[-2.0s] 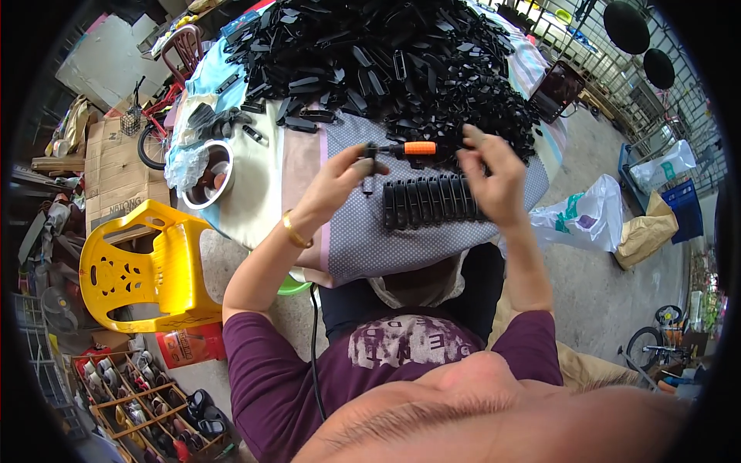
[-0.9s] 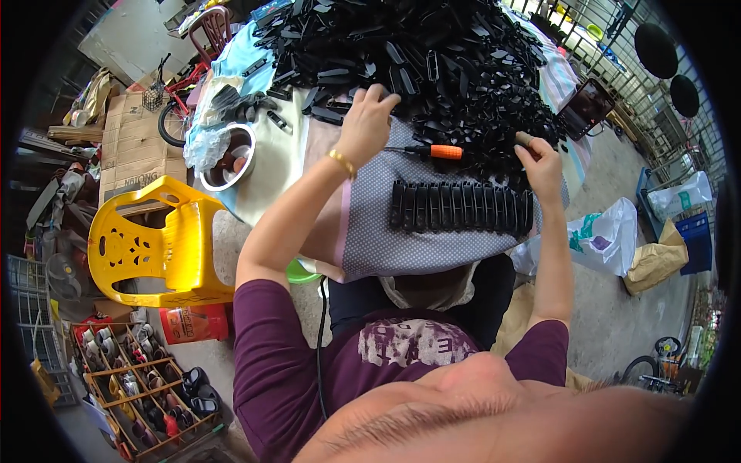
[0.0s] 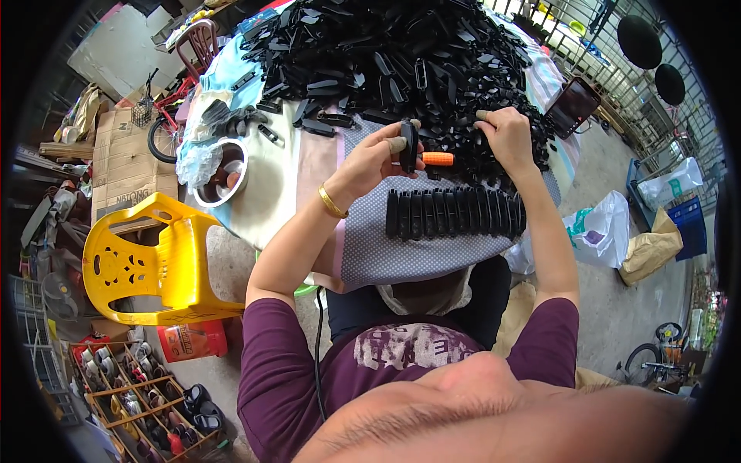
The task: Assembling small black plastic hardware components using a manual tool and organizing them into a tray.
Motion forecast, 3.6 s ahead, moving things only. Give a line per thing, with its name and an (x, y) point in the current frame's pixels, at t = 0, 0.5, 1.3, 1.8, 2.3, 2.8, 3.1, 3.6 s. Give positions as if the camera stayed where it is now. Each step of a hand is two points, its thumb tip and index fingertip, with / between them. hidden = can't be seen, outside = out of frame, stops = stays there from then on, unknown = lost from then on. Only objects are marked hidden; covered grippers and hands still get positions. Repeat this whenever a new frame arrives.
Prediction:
long black plastic housing: (409, 147) (412, 153) (420, 156) (413, 157) (365, 206) (377, 216) stops
long black plastic housing: hidden hidden hidden hidden hidden (317, 128) (303, 116) (414, 157)
left hand: (401, 140)/(416, 124) (409, 147)/(422, 130) (416, 151)/(429, 139) (417, 155)/(428, 141) (365, 200)/(367, 179) (364, 170)/(361, 151) (338, 122)/(336, 113) (421, 169)/(428, 146)
right hand: (477, 123)/(478, 113) (439, 144)/(438, 134) (434, 151)/(435, 139) (421, 178)/(427, 155) (506, 163)/(510, 156) (507, 163)/(510, 156) (514, 158)/(512, 146) (443, 165)/(446, 156)

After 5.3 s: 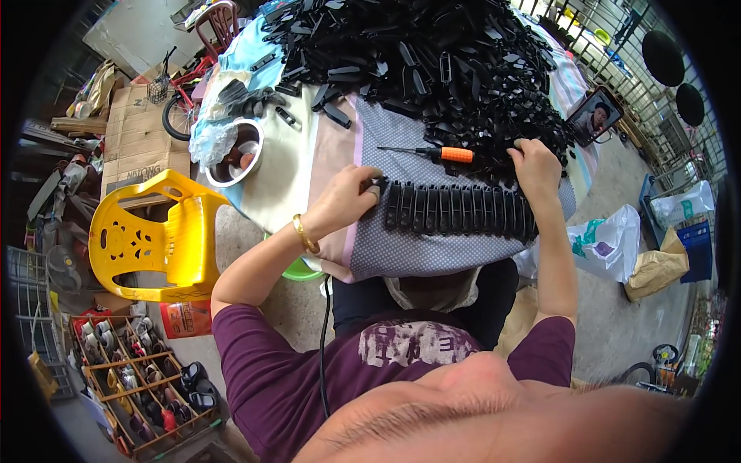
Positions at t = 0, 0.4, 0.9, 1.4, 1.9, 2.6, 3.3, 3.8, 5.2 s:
long black plastic housing: (377, 192) (376, 205) (372, 211) stops
long black plastic housing: (337, 116) (337, 116) (349, 109) (443, 159) (424, 150) (421, 158) (409, 154) (354, 199) (358, 211)
long black plastic housing: (288, 118) (288, 118) (288, 118) (288, 118) (288, 118) (288, 118) (288, 118) (288, 118) (412, 128)
left hand: (371, 189)/(377, 174) (368, 193)/(374, 166) (344, 117)/(349, 103) (433, 148)/(454, 138) (434, 158)/(442, 146) (423, 149)/(439, 140) (416, 153)/(428, 142) (359, 193)/(365, 176) (407, 127)/(418, 116)
right hand: (511, 150)/(516, 144) (516, 144)/(517, 138) (492, 154)/(493, 150) (461, 147)/(465, 145) (453, 153)/(459, 149) (444, 156)/(448, 152) (425, 170)/(425, 146) (488, 159)/(488, 150) (478, 129)/(476, 115)

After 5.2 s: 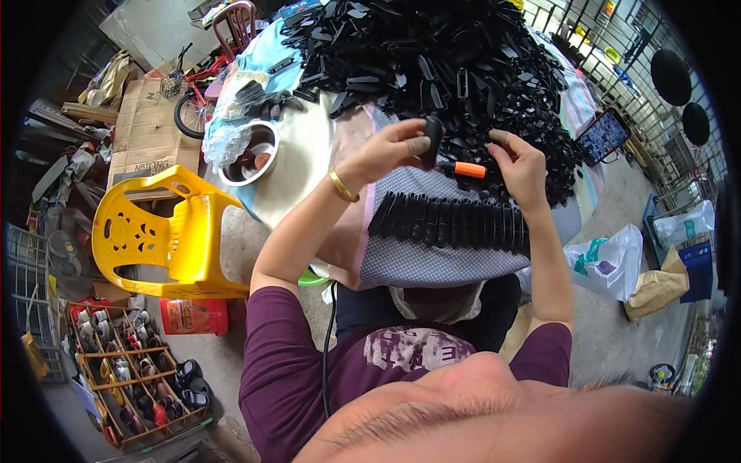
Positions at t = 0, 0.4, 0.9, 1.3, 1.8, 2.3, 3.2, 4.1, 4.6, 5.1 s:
long black plastic housing: (430, 141) (430, 160) (441, 170) (441, 175) (433, 173) (357, 195) (366, 202) stops
long black plastic housing: hidden hidden hidden hidden hidden hidden hidden (450, 167) (435, 204) (431, 205)
left hand: (425, 140)/(435, 129) (428, 151)/(436, 138) (435, 169)/(448, 167) (437, 170)/(451, 156) (435, 169)/(448, 161) (359, 190)/(366, 176) (367, 153)/(373, 137) (433, 167)/(448, 168) (435, 211)/(440, 173) (421, 205)/(431, 182)
right hand: (492, 146)/(492, 132) (471, 158)/(467, 140) (458, 162)/(460, 152) (455, 170)/(456, 161) (425, 199)/(445, 159) (504, 151)/(507, 138) (520, 142)/(522, 139) (466, 169)/(469, 161) (448, 196)/(455, 191) (423, 228)/(437, 192)

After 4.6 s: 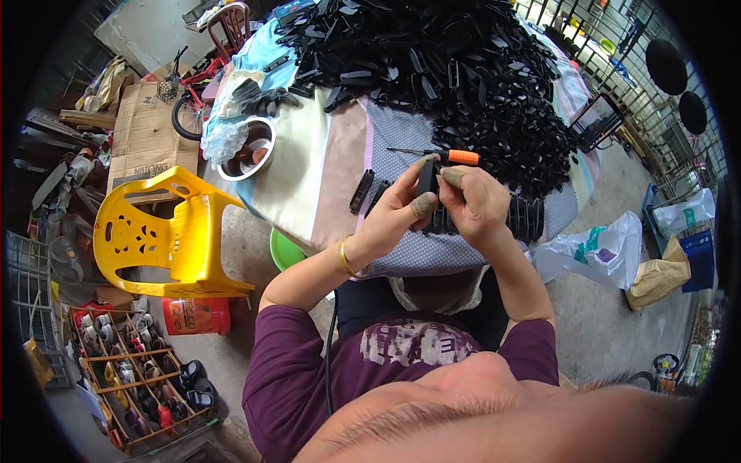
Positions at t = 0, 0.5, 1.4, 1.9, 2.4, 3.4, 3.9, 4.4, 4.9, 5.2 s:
long black plastic housing: (427, 185) (423, 187) (345, 191) stops
long black plastic housing: hidden hidden hidden hidden (394, 112) (435, 182) (436, 191) (425, 192) (329, 186) (332, 184)
left hand: (430, 196)/(434, 160) (416, 192)/(426, 170) (340, 178)/(346, 165) (371, 123)/(373, 107) (392, 123)/(391, 106) (436, 188)/(445, 172) (435, 190)/(443, 183) (423, 192)/(429, 179) (333, 171)/(340, 162) (329, 173)/(336, 159)
right hand: (441, 181)/(448, 175) (419, 213)/(430, 178) (499, 150)/(502, 141) (512, 138)/(506, 132) (504, 158)/(499, 145) (450, 183)/(455, 173) (447, 195)/(446, 181) (433, 217)/(433, 186) (499, 148)/(499, 138) (486, 139)/(488, 132)

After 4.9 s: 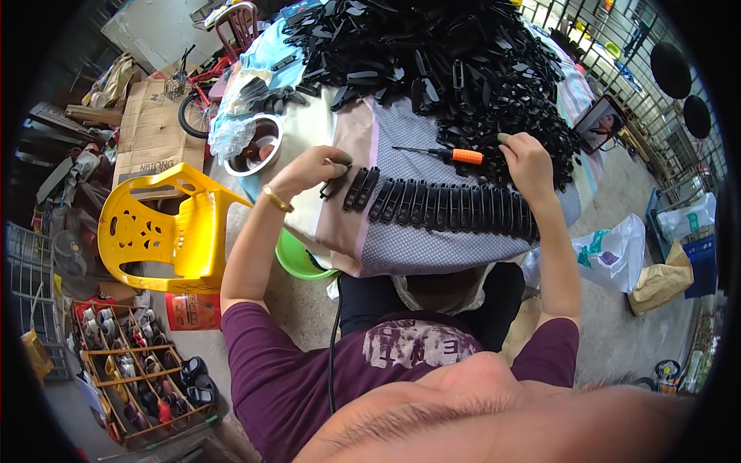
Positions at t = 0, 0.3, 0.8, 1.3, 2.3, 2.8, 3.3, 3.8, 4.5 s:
long black plastic housing: hidden hidden hidden (343, 94) (441, 203) (442, 203) (333, 150) (334, 174) (334, 178)
left hand: (339, 169)/(346, 160) (335, 170)/(342, 157) (343, 126)/(338, 114) (346, 103)/(337, 94) (438, 201)/(448, 179) (438, 202)/(449, 178) (333, 154)/(341, 142) (331, 168)/(338, 158) (373, 103)/(363, 97)
right hand: (503, 148)/(503, 138) (491, 140)/(492, 133) (503, 152)/(507, 144) (496, 179)/(500, 173) (456, 207)/(456, 193) (452, 220)/(450, 197) (496, 181)/(496, 169) (479, 141)/(475, 132) (498, 143)/(498, 133)

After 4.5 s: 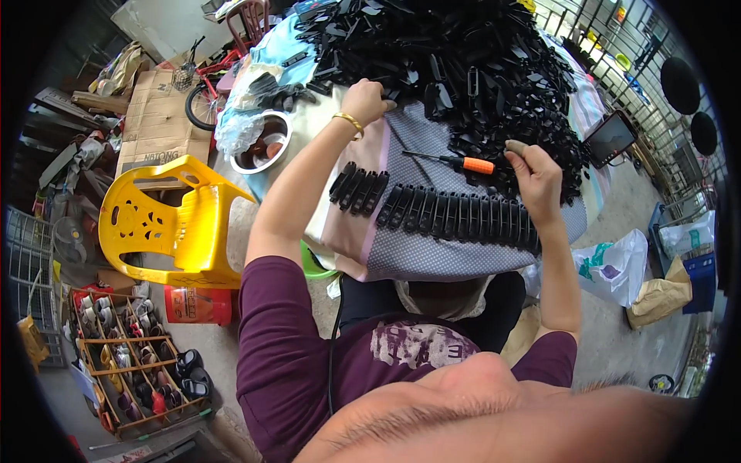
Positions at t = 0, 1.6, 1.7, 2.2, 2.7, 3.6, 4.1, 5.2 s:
orange-handled screwdriver: (463, 163) (463, 163) (463, 163) (463, 163) (463, 163) (462, 161) (524, 164) (572, 212)
long black plastic housing: (384, 96) (454, 205) (457, 208) (451, 205) (454, 209) (556, 233) stops
left hand: (386, 104)/(376, 98) (448, 199)/(461, 179) (449, 202)/(460, 183) (450, 212)/(453, 176) (449, 212)/(460, 190) (445, 160)/(452, 150) (501, 164)/(507, 159) (604, 195)/(595, 199)
right hand: (512, 154)/(512, 144) (476, 199)/(480, 193) (470, 200)/(476, 193) (470, 202)/(475, 197) (465, 207)/(472, 194) (560, 232)/(566, 221) (564, 202)/(584, 174) (576, 188)/(571, 183)

